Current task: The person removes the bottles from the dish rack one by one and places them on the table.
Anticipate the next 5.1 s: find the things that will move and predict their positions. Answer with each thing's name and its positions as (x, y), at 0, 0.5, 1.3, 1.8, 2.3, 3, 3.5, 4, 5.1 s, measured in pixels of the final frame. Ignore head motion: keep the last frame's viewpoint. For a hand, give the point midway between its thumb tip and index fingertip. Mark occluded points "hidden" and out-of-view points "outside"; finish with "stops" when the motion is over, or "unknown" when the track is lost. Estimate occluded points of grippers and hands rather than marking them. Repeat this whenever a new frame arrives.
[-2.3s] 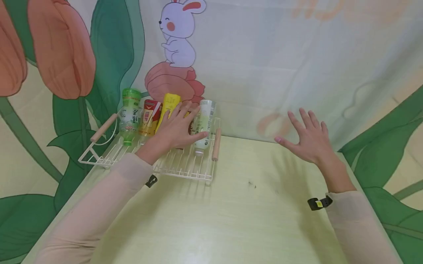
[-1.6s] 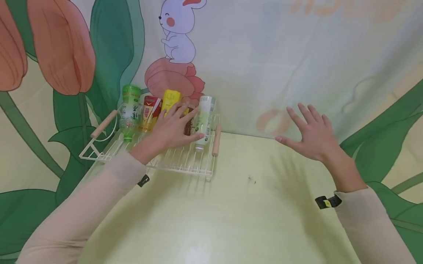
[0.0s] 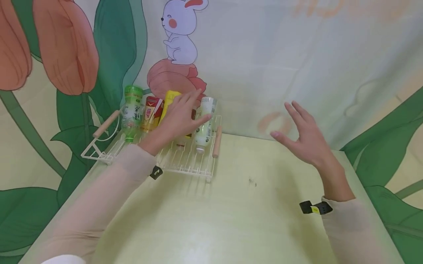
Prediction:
white and pale green bottle: (205, 125) (205, 125) (207, 119) (213, 121) (213, 118) (230, 119) (237, 139) (240, 142) (268, 142)
left hand: (206, 106) (210, 112) (208, 128) (210, 135) (211, 132) (218, 127) (229, 139) (234, 143) (211, 118)
right hand: (273, 120) (242, 131) (216, 145) (217, 145) (217, 150) (251, 127) (241, 139) (243, 143) (269, 144)

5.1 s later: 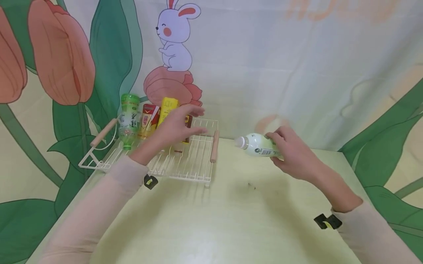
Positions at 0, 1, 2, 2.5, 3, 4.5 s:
white and pale green bottle: (262, 145) (340, 137) (340, 157) stops
left hand: (207, 123) (185, 124) (186, 129) (186, 129) (188, 131) (192, 133)
right hand: (265, 147) (325, 136) (330, 155) (326, 156) (326, 157) (328, 171)

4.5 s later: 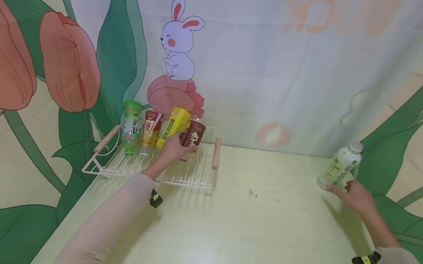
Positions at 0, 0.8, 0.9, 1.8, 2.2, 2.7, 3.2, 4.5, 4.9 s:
brown label tea bottle: (192, 138) (205, 142) (209, 144) (239, 168) (239, 172) (239, 174) (240, 175) (275, 152) (291, 146)
left hand: (193, 140) (206, 144) (209, 146) (234, 166) (235, 169) (236, 172) (236, 173) (213, 141) (194, 128)
right hand: (330, 179) (297, 174) (292, 171) (246, 166) (242, 171) (242, 172) (243, 172) (276, 153) (288, 149)

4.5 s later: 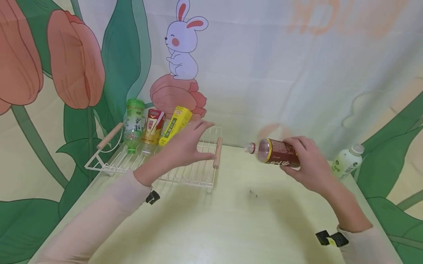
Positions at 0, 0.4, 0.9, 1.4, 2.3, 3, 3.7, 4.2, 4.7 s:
brown label tea bottle: (276, 153) (292, 147) (316, 143) (327, 147) (317, 164) (315, 169) (313, 172) stops
yellow label bottle: (174, 127) (174, 127) (174, 127) (181, 125) (178, 127) (183, 130) (185, 131) (183, 132) (180, 132)
left hand: (215, 140) (197, 127) (184, 125) (180, 128) (176, 135) (176, 139) stops
right hand: (277, 154) (289, 149) (308, 144) (316, 150) (307, 165) (306, 169) (304, 171) (304, 172) (302, 174)

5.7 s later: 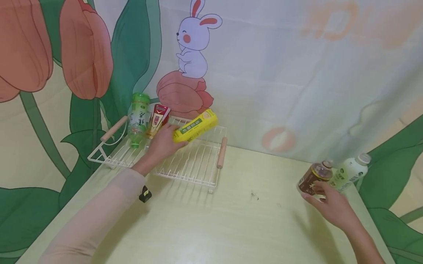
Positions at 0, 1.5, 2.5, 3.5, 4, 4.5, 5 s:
brown label tea bottle: (315, 178) (336, 172) stops
yellow label bottle: (193, 128) (244, 154) (249, 162) (248, 160) (250, 160) (253, 158) (256, 154)
left hand: (186, 136) (229, 153) (240, 158) (239, 157) (241, 158) (239, 154) (229, 143)
right hand: (300, 183) (260, 159) (253, 161) (253, 160) (254, 160) (258, 160) (263, 158)

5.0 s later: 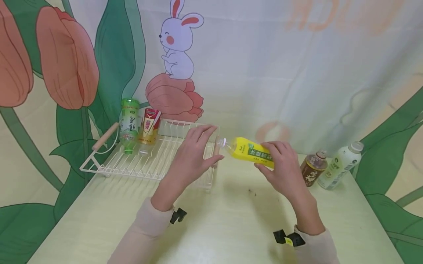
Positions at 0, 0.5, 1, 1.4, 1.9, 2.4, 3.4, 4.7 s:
yellow label bottle: (249, 151) (256, 151) (278, 151) (293, 155) (292, 161) stops
red and gold label bottle: (149, 130) (149, 130) (149, 130) (149, 130) (151, 124) (151, 125) (154, 128) (175, 122)
left hand: (219, 142) (204, 134) (176, 114) (163, 118) (159, 122) (156, 126) (157, 135) (175, 128)
right hand: (255, 154) (261, 154) (277, 153) (288, 159) (286, 161) (284, 162) (285, 163) (293, 153)

